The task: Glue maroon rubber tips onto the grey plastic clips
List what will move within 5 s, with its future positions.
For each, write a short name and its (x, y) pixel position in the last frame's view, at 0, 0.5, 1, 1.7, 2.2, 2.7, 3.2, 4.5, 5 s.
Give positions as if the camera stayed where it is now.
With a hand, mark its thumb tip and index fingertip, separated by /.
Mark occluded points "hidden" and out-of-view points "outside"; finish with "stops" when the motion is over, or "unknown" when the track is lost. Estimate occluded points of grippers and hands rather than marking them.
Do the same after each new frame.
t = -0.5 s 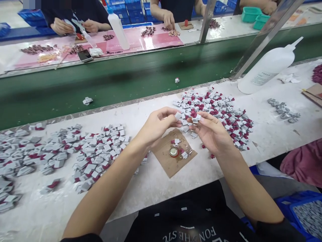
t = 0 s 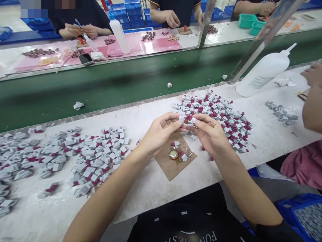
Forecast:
small grey plastic clip: (181, 120) (182, 121) (169, 114) (128, 96) hidden hidden hidden hidden (131, 102)
grey piece with maroon tip: (191, 120) (187, 124) (176, 113) (134, 95) hidden hidden hidden hidden (134, 104)
left hand: (186, 121)/(183, 119) (190, 127)/(184, 123) (176, 119)/(178, 117) (148, 105)/(150, 105) outside/(84, 36) unknown
right hand: (194, 120)/(194, 117) (188, 125)/(188, 122) (179, 120)/(180, 114) (164, 95)/(167, 97) unknown

